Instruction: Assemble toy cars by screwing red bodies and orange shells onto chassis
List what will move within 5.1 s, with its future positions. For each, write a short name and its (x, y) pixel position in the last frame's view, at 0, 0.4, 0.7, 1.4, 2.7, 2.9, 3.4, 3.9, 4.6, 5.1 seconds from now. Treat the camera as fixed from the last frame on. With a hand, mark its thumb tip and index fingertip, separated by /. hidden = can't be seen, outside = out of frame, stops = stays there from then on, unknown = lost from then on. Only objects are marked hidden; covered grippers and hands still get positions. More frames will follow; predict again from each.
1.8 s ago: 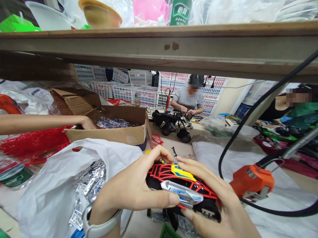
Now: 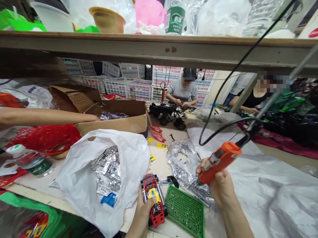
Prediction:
orange electric screwdriver: (219, 163) (219, 188) (222, 188) (222, 191) (197, 181) (194, 177) (182, 175) (234, 198) (233, 203) (220, 198)
left hand: (155, 193)/(146, 180) (157, 190)/(148, 181) (158, 191)/(150, 180) (159, 193)/(151, 180) (159, 194)/(150, 179) (159, 195)/(151, 179) (161, 196)/(154, 181) (160, 194)/(148, 180) stops
right hand: (216, 174)/(205, 164) (202, 186)/(198, 182) (205, 186)/(203, 184) (205, 188)/(202, 186) (180, 178)/(177, 173) (176, 175)/(174, 171) (164, 175)/(165, 173) (210, 190)/(210, 186) (215, 196)/(212, 192) (199, 192)/(192, 185)

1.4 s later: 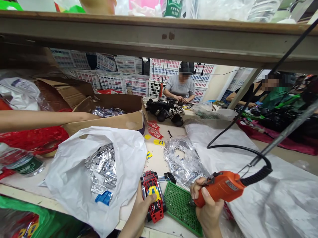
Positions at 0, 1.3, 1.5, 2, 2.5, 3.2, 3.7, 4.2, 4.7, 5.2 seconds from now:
orange electric screwdriver: (220, 188) (196, 180) (192, 176) (180, 174) (233, 196) (231, 201) (220, 198) (207, 193) (205, 189) (194, 177)
right hand: (202, 186)/(199, 183) (177, 176)/(174, 171) (172, 174)/(170, 169) (160, 174)/(161, 171) (207, 187)/(207, 183) (212, 193)/(209, 189) (197, 191)/(189, 183) (184, 187)/(181, 181) (183, 183)/(182, 178) (175, 175)/(172, 169)

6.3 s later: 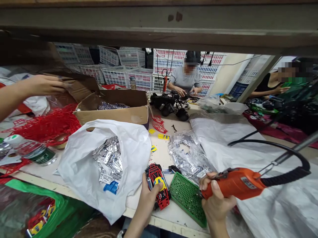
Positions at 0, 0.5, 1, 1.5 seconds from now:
toy car chassis with red cage body: (158, 186) (157, 185) (155, 183) (151, 183)
orange electric screwdriver: (233, 185) (231, 188) (257, 203) (208, 187)
left hand: (159, 180)/(152, 169) (158, 178)/(150, 169) (153, 173)/(148, 170) (151, 175)/(142, 170)
right hand: (211, 178)/(210, 176) (209, 181)/(209, 178) (221, 188)/(213, 181) (185, 182)/(179, 175)

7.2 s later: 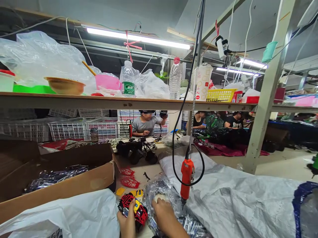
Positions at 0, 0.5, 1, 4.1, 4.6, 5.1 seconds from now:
toy car chassis with red cage body: hidden (134, 209) (132, 209) (144, 210) (153, 218) (160, 223)
yellow and blue roof panel: hidden (136, 205) (134, 205) (148, 208) (155, 222) (163, 233)
orange car shell: hidden hidden hidden hidden (157, 194) (164, 202)
right hand: (151, 216)/(152, 207) (153, 214)/(150, 198) (149, 213)/(151, 222) unknown

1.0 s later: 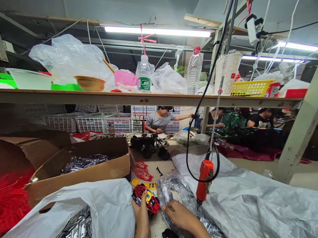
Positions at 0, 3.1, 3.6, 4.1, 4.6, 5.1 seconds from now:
toy car chassis with red cage body: (146, 199) (158, 203) (166, 211) (174, 218) (172, 224) outside
yellow and blue roof panel: (148, 196) (161, 201) (169, 216) (177, 227) (174, 225) outside
orange car shell: hidden hidden (171, 190) (178, 199) (172, 197) (160, 213)
left hand: (144, 189)/(138, 190) (160, 194)/(152, 189) (169, 213)/(161, 191) (179, 227)/(173, 197) (176, 216)/(172, 194) (159, 218)/(159, 209)

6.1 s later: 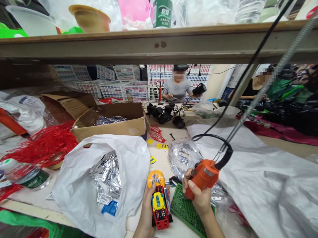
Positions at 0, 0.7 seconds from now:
yellow and blue roof panel: (158, 201) (165, 206)
orange electric screwdriver: (201, 179) (242, 187)
left hand: (156, 183)/(161, 183) (159, 184)/(157, 178)
right hand: (188, 179)/(187, 175) (210, 180)/(206, 172)

